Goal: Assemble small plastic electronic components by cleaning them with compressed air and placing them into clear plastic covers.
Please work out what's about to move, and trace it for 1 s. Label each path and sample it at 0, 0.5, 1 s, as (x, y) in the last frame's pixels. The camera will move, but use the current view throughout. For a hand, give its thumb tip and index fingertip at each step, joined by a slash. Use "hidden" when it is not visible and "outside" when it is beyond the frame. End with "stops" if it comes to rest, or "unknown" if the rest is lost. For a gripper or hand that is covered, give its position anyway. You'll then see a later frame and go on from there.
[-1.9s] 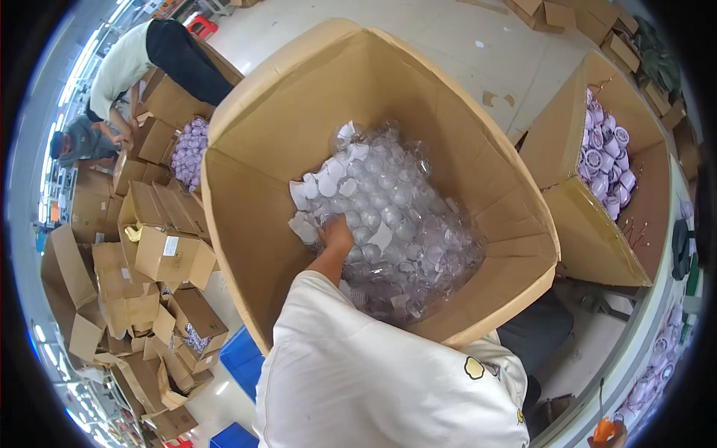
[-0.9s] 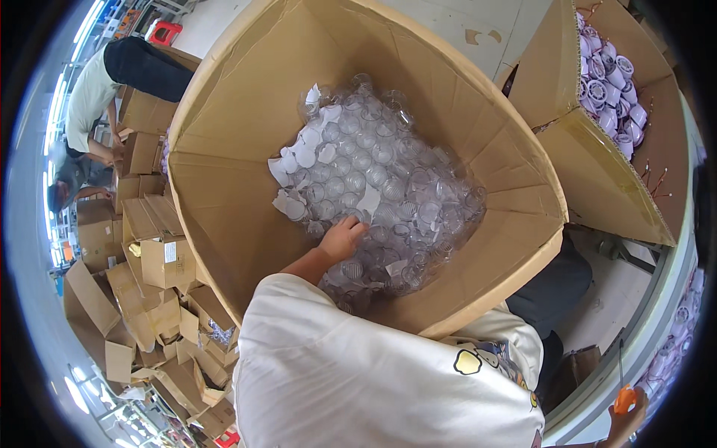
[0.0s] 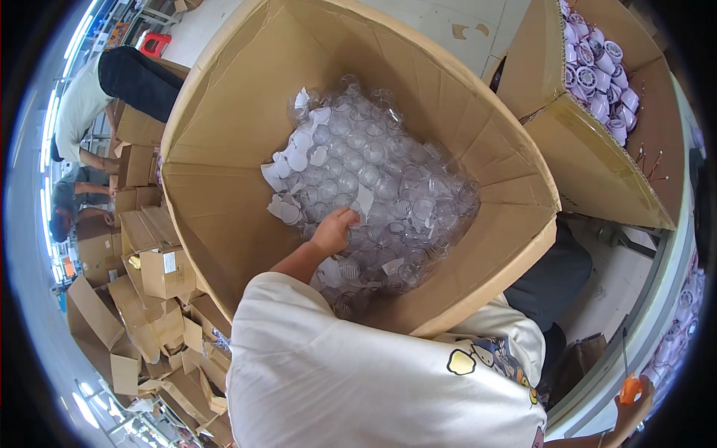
left hand: (348, 227)/(358, 226) (340, 245)/(357, 241) (341, 197)/(347, 189)

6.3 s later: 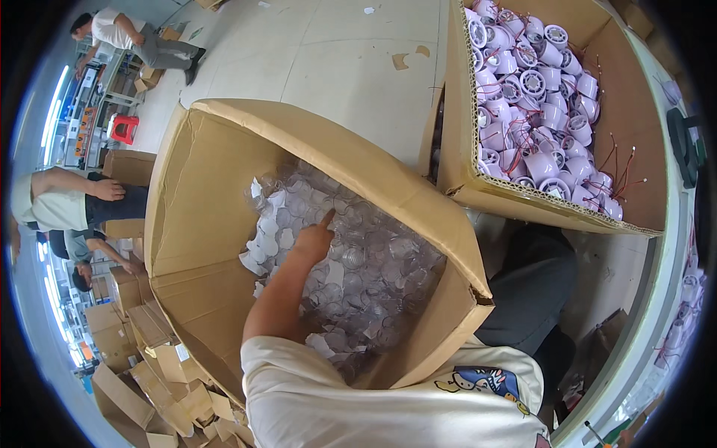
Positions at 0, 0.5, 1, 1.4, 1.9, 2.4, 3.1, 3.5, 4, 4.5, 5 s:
orange air blow gun: hidden hidden hidden hidden hidden hidden outside outside (603, 445) (619, 434) hidden
bunch of clear plastic covers: hidden hidden (322, 219) (630, 330) (677, 306) (657, 369) (645, 386) hidden hidden hidden hidden
left hand: (322, 241)/(324, 239) (325, 226)/(327, 216) (318, 251)/(330, 242) (581, 323)/(597, 322) (662, 293)/(668, 285) (638, 361)/(649, 362) (634, 385)/(639, 385) (632, 387)/(648, 375) (336, 214)/(336, 208) (381, 245)/(372, 224) (366, 252)/(361, 239)

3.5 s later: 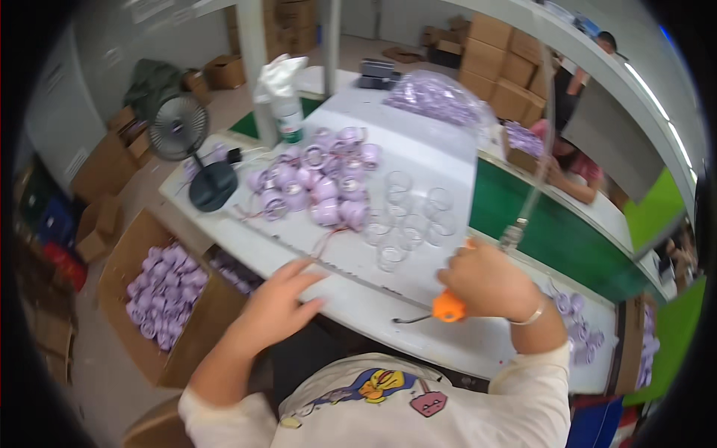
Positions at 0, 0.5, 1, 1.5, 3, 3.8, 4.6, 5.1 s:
orange air blow gun: (451, 305) (413, 311) (423, 284) (435, 275) (427, 288) stops
left hand: (319, 302)/(320, 277) (207, 436)/(208, 433) (258, 424)/(242, 421) (261, 434)/(252, 432) (251, 431)/(241, 428) (252, 434)/(237, 429) (245, 429)/(247, 429) (249, 435)/(251, 437)
right hand: (462, 311)/(458, 285) (459, 284)/(438, 253) (463, 270)/(446, 231) (462, 244)/(452, 218) (458, 256)/(448, 231) (461, 259)/(450, 233) (464, 259)/(452, 235) (475, 260)/(459, 234)

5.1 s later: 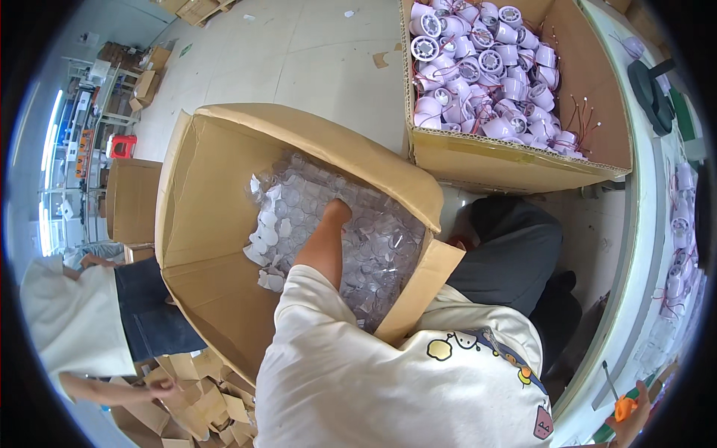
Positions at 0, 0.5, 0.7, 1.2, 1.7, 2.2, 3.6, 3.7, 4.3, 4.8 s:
orange air blow gun: (625, 408) (621, 413) (624, 409) (632, 405) hidden hidden (692, 163) stops
bunch of clear plastic covers: hidden hidden hidden (600, 228) (660, 338) (645, 357) (666, 356) stops
left hand: (344, 217)/(340, 217) (346, 210)/(347, 206) (329, 206)/(329, 205) (547, 216)/(558, 218) (637, 316)/(641, 310) (624, 339)/(628, 341) unknown
right hand: (622, 414)/(640, 395) (600, 433)/(640, 394) (602, 427)/(639, 392) unknown

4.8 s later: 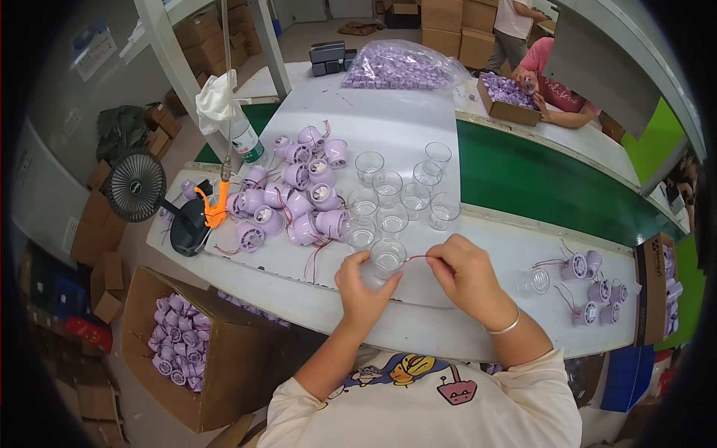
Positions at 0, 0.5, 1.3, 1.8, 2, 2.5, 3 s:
purple component with wires: hidden (440, 309) (370, 295) (388, 302) (375, 310) (373, 306) (370, 296)
single clear plastic cover: (387, 259) (373, 312) (354, 303) (347, 309) (357, 313) (368, 309) (369, 303)
left hand: (388, 273)/(363, 254) (351, 290)/(378, 274) (340, 301)/(358, 283) (308, 325)/(338, 279) (316, 345)/(348, 276) (386, 343)/(363, 284) (348, 266)/(370, 270)
right hand: (432, 261)/(433, 257) (408, 307)/(404, 307) (378, 302)/(384, 269) (379, 318)/(380, 280) (380, 314)/(359, 279) (381, 295)/(358, 267) (371, 332)/(375, 273)

